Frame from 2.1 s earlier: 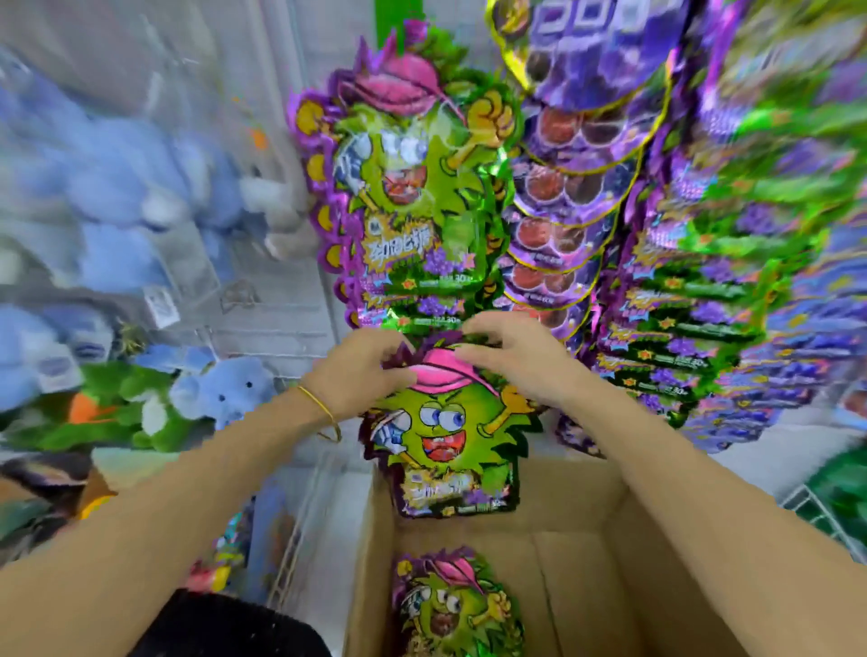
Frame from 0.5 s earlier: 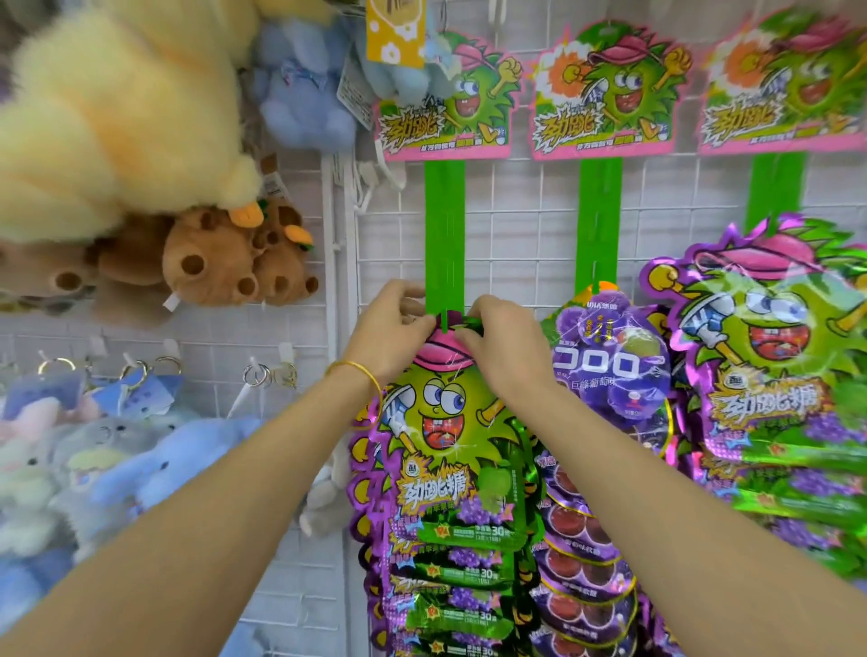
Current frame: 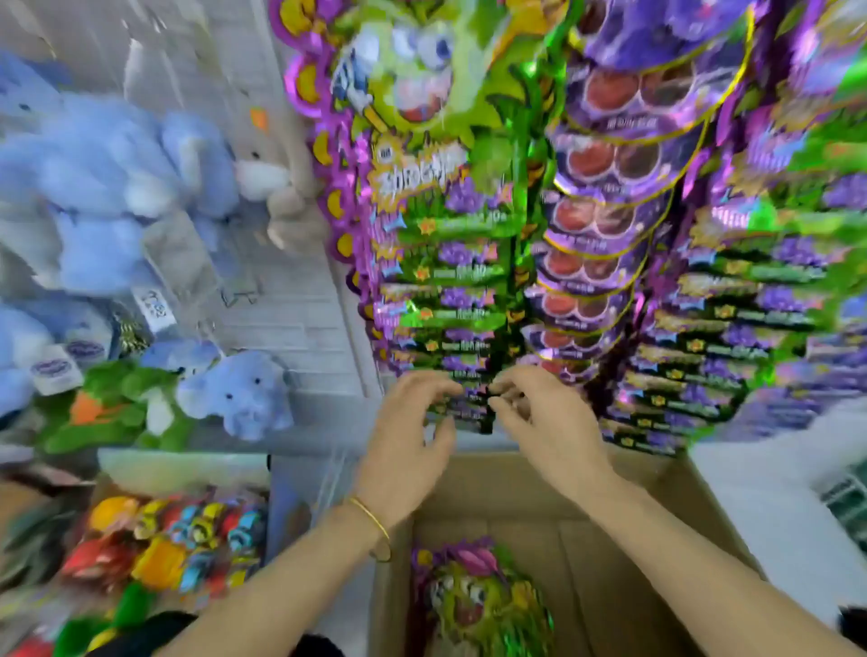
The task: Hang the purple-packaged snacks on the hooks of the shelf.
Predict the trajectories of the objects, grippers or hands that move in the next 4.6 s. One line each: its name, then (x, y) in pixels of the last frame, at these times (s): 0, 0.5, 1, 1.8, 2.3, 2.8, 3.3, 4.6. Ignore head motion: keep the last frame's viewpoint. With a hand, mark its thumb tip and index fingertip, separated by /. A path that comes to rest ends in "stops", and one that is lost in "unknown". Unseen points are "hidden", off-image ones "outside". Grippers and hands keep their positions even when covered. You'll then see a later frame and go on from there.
purple and green cartoon snack packet: (477, 607) (475, 639) (486, 590) (524, 338) outside outside outside outside
purple and green cartoon snack packet: hidden hidden outside hidden hidden hidden hidden (484, 597)
left hand: (448, 418)/(469, 392) (442, 492)/(455, 478) (455, 505)/(454, 466) (447, 113)/(437, 95) outside outside outside (443, 493)/(445, 470)
right hand: (491, 397)/(489, 386) (506, 607)/(528, 585) (515, 560)/(513, 553) (506, 224)/(511, 232) outside outside outside (518, 571)/(515, 566)

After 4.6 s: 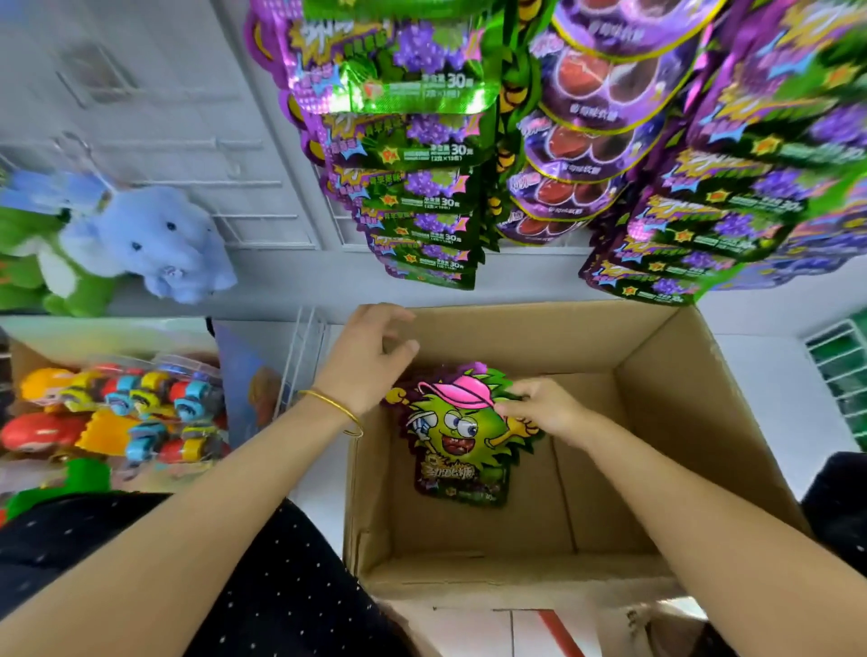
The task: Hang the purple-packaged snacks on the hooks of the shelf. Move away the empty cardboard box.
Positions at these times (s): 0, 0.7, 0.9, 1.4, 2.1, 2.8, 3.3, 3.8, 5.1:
purple and green cartoon snack packet: (461, 436) (422, 84) hidden hidden hidden hidden hidden hidden hidden
left hand: (414, 341)/(416, 316) outside unknown
right hand: (497, 412)/(493, 408) outside unknown

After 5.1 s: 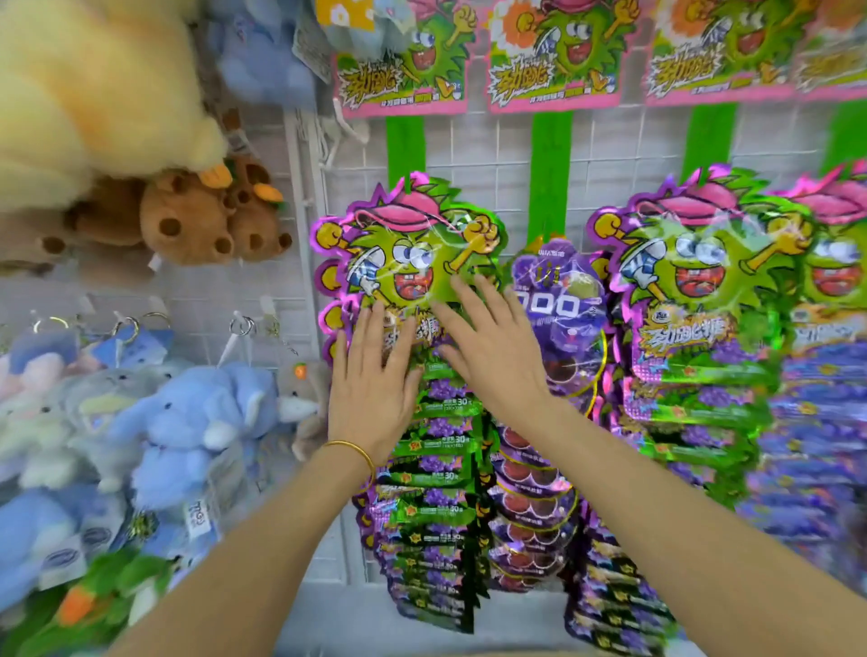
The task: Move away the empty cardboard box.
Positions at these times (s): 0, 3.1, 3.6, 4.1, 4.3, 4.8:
right hand: (444, 349)/(441, 305) outside/(533, 644) outside/(518, 627) outside/(517, 651) outside (306, 615)/(340, 584)

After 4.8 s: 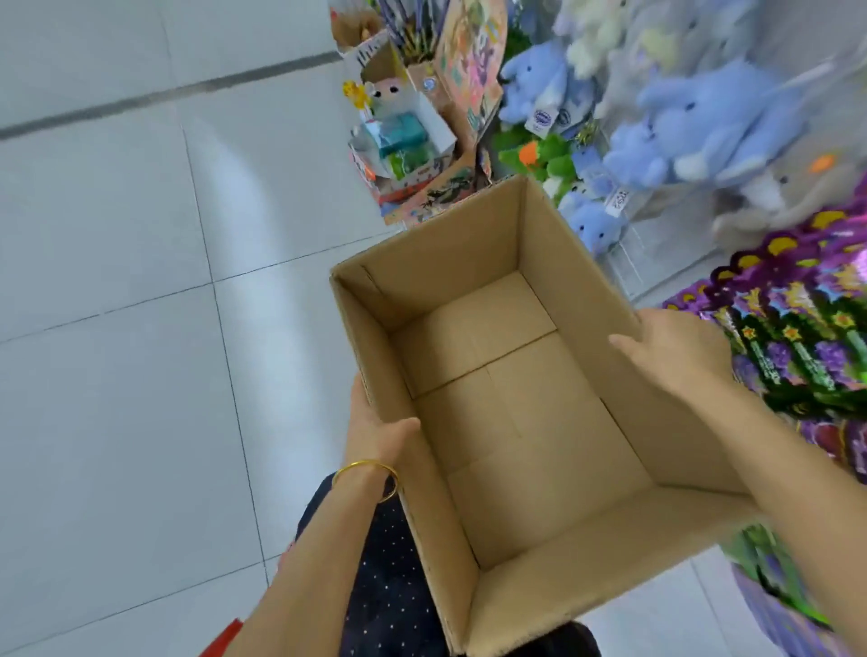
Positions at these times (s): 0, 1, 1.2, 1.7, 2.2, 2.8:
open brown cardboard box: (522, 413) outside outside outside outside outside
left hand: (416, 423)/(375, 365) outside outside outside outside outside
right hand: (614, 330)/(640, 337) outside outside outside outside outside

